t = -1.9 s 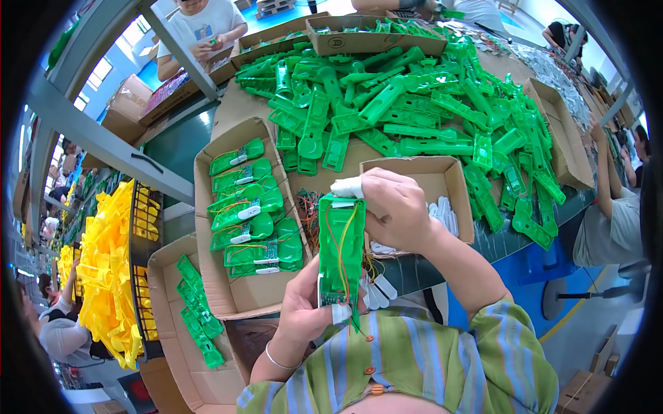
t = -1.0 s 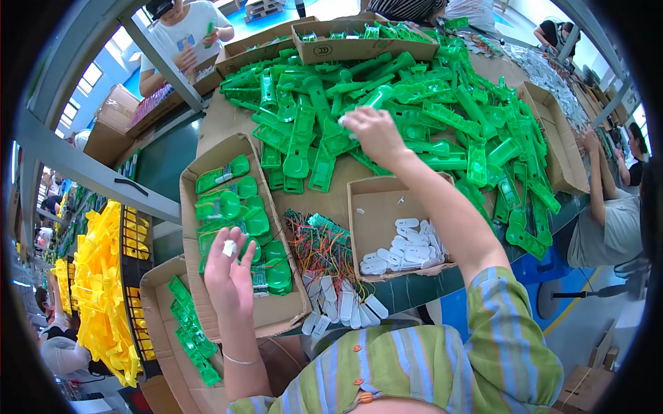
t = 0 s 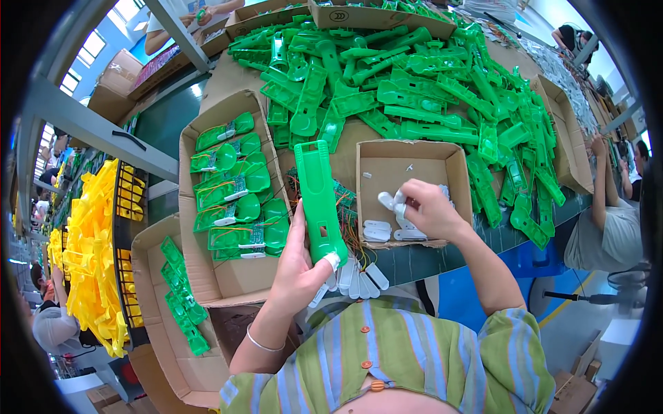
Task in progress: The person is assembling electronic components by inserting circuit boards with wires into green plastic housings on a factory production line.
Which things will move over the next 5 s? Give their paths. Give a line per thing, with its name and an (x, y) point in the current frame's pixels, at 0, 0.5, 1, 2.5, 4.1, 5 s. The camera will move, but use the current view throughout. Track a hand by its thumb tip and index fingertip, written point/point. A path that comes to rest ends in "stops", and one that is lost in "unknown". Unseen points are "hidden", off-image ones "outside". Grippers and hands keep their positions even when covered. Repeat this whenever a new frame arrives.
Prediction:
green plastic housing: (320, 205) (312, 209) (310, 219) (242, 213) (281, 203) (287, 190)
small white plastic switch cover: (400, 209) (369, 225) (340, 238) (271, 229) (279, 231) (274, 227)
circuit board with red and yellow wires: hidden hidden hidden (312, 190) (312, 249) (297, 242)
left hand: (336, 255)/(306, 197) (332, 260)/(298, 205) (340, 258)/(300, 205) (271, 239)/(273, 203) (276, 241)/(292, 204) (270, 238)/(285, 209)
right hand: (403, 209)/(398, 206) (378, 233)/(385, 218) (352, 240)/(350, 225) (326, 183)/(321, 175) (342, 231)/(334, 222) (317, 244)/(311, 228)

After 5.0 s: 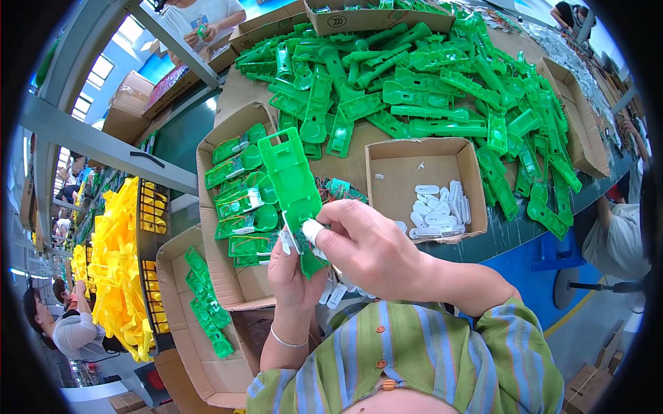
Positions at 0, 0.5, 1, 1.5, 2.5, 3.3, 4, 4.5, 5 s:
green plastic housing: (293, 197) (306, 197) (306, 196) (307, 199) (317, 204) (313, 206) (307, 195) (302, 203) (294, 210)
small white plastic switch cover: (290, 232) (299, 231) (300, 232) (298, 233) (312, 243) (298, 256) (299, 243) (306, 259) (302, 267)
circuit board with red and yellow wires: (311, 244) (314, 242) (314, 240) (312, 241) (324, 252) (322, 257) (315, 248) (321, 256) (318, 262)
left hand: (287, 242)/(301, 214) (292, 244)/(308, 212) (293, 241)/(300, 212) (287, 242)/(309, 220) (315, 254)/(321, 215) (327, 256)/(323, 226) (333, 249)/(322, 216) (342, 261)/(319, 229) (337, 262)/(318, 236)
right hand: (330, 246)/(323, 231) (339, 262)/(330, 246) (341, 254)/(337, 241) (339, 256)/(332, 243) (350, 266)/(346, 254) (355, 268)/(337, 221) (378, 221)/(378, 200) (338, 274)/(347, 248) (352, 267)/(356, 243)

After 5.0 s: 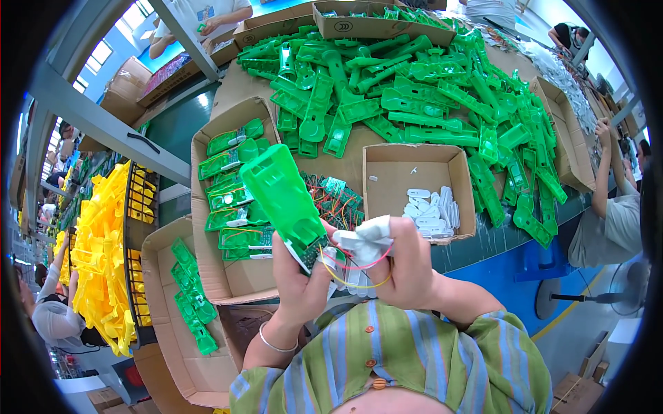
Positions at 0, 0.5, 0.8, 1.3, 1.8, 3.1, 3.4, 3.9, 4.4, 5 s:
green plastic housing: (287, 204) (292, 206) (325, 208) (342, 244) (318, 242) (250, 226) stops
small white plastic switch cover: (297, 258) (304, 262) (318, 255) (329, 270) hidden hidden hidden hidden hidden hidden
circuit board with red and yellow wires: (313, 254) (317, 255) (335, 254) (348, 281) (339, 283) hidden hidden (262, 237) stops
green plastic housing: hidden hidden hidden hidden hidden (287, 207) (290, 203) (302, 204) (323, 218) (318, 219)
small white plastic switch cover: hidden hidden hidden hidden hidden hidden hidden (379, 188) (373, 195) (334, 242)
left hand: (332, 254)/(314, 227) (332, 255)/(315, 229) (339, 258)/(325, 215) (354, 295)/(353, 234) (345, 286)/(337, 238) (307, 245)/(297, 215) (322, 253)/(272, 204) (326, 249)/(284, 202) (298, 231)/(304, 221) (338, 265)/(305, 210)
right hand: (348, 258)/(354, 234) (351, 255)/(356, 233) (372, 224)/(366, 199) (368, 194)/(367, 170) (375, 217)/(367, 182) (405, 188)/(399, 182) (385, 213)/(381, 208) (385, 196)/(380, 194) (375, 211)/(369, 194) (338, 249)/(339, 225)

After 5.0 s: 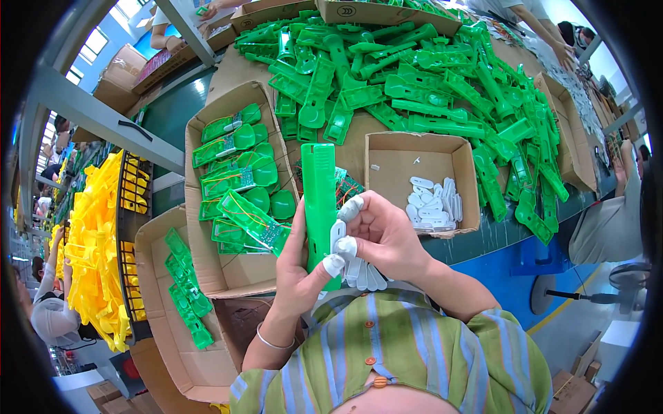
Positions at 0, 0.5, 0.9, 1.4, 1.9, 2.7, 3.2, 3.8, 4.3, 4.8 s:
green plastic housing: (321, 210) (304, 213) (308, 215) (303, 217) (263, 195) (259, 183) (272, 180) (297, 178) (287, 177) (294, 178)
small white plastic switch cover: (338, 235) (347, 237) (334, 241) (332, 253) (280, 220) (283, 217) (282, 219) (288, 220) (281, 217) (290, 223)
circuit board with red and yellow wires: hidden hidden hidden hidden (332, 173) (323, 199) (314, 226) (303, 229) (296, 228) (304, 231)
left hand: (342, 259)/(307, 200) (328, 256)/(304, 203) (333, 259)/(294, 206) (338, 265)/(284, 210) (284, 232)/(287, 198) (293, 224)/(285, 180) (280, 230)/(280, 189) (281, 237)/(296, 196) (276, 230)/(291, 194) (309, 232)/(300, 199)
right hand: (343, 243)/(344, 217) (353, 243)/(350, 205) (345, 249)/(348, 239) (339, 258)/(346, 250) (347, 163)/(349, 157) (344, 193)/(346, 184) (335, 218)/(329, 203) (328, 226)/(318, 221) (326, 242)/(316, 222) (331, 246)/(327, 232)

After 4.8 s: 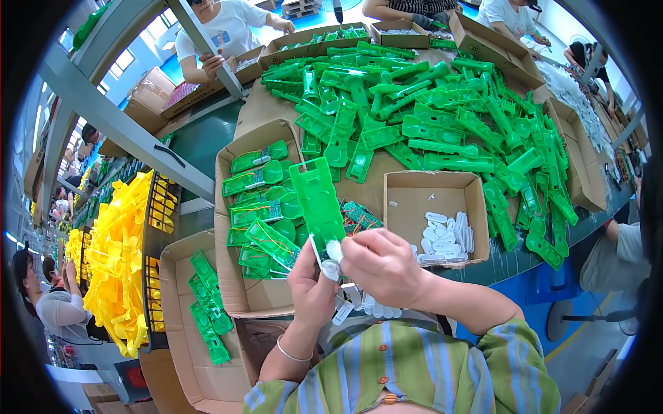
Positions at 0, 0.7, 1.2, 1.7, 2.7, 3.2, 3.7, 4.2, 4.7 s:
green plastic housing: (320, 212) (322, 223) (273, 206) (294, 204) (325, 204) (339, 228) (369, 251) (358, 245) (355, 231)
small white plastic switch cover: (315, 252) (313, 268) (275, 239) (296, 251) (319, 266) (331, 273) (343, 283) (336, 274) (337, 275)
circuit board with red and yellow wires: (327, 259) (327, 268) (293, 239) (312, 247) (333, 266) (344, 275) (360, 293) (350, 282) (354, 275)
left hand: (331, 260)/(324, 231) (333, 264)/(329, 247) (296, 245)/(288, 209) (324, 258)/(299, 215) (346, 263)/(312, 229) (354, 282)/(339, 237) (368, 304)/(365, 244) (360, 295)/(356, 232) (361, 285)/(349, 230)
right hand: (350, 273)/(347, 260) (350, 266)/(349, 238) (386, 295)/(369, 293) (394, 209)/(397, 197) (347, 267)/(358, 243) (377, 218)/(368, 194) (367, 208)/(366, 176) (383, 225)/(364, 186) (377, 244)/(364, 192)

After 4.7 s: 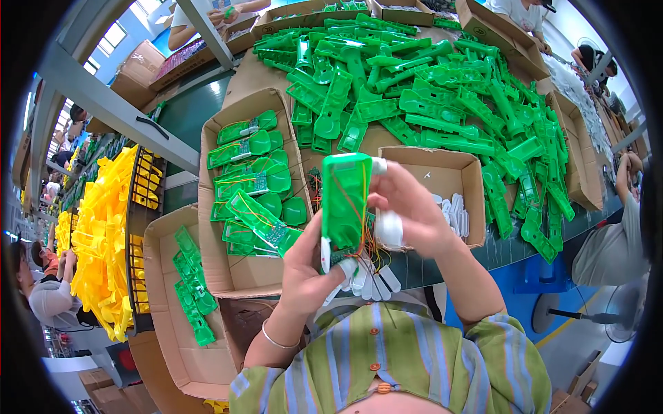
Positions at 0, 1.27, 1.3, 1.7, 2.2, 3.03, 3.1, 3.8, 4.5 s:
green plastic housing: (346, 207) (306, 207) (306, 206) (319, 195) (326, 214) (355, 242) (349, 245) (238, 223) (262, 276)
small white plastic switch cover: (325, 255) (303, 250) (305, 250) (321, 246) (324, 259) (334, 275) (330, 276) hidden hidden
circuit board with red and yellow wires: (343, 256) (323, 252) (323, 251) (334, 243) (337, 251) (350, 286) (347, 286) hidden hidden
green plastic housing: (377, 110) (377, 110) (377, 110) (377, 110) (377, 110) (377, 110) (377, 110) (377, 110) (373, 125)
left hand: (351, 266)/(340, 206) (336, 259)/(317, 216) (338, 258)/(317, 215) (340, 249)/(310, 205) (341, 254)/(310, 213) (360, 299)/(348, 227) (358, 299)/(345, 229) (245, 235)/(244, 221) (294, 268)/(275, 232)
right hand: (370, 223)/(358, 165) (358, 187)/(360, 155) (354, 203)/(358, 170) (340, 239)/(340, 223) (337, 240)/(351, 209) (370, 227)/(362, 179) (371, 226)/(361, 173) (392, 120)/(389, 95) (381, 108)/(368, 87)

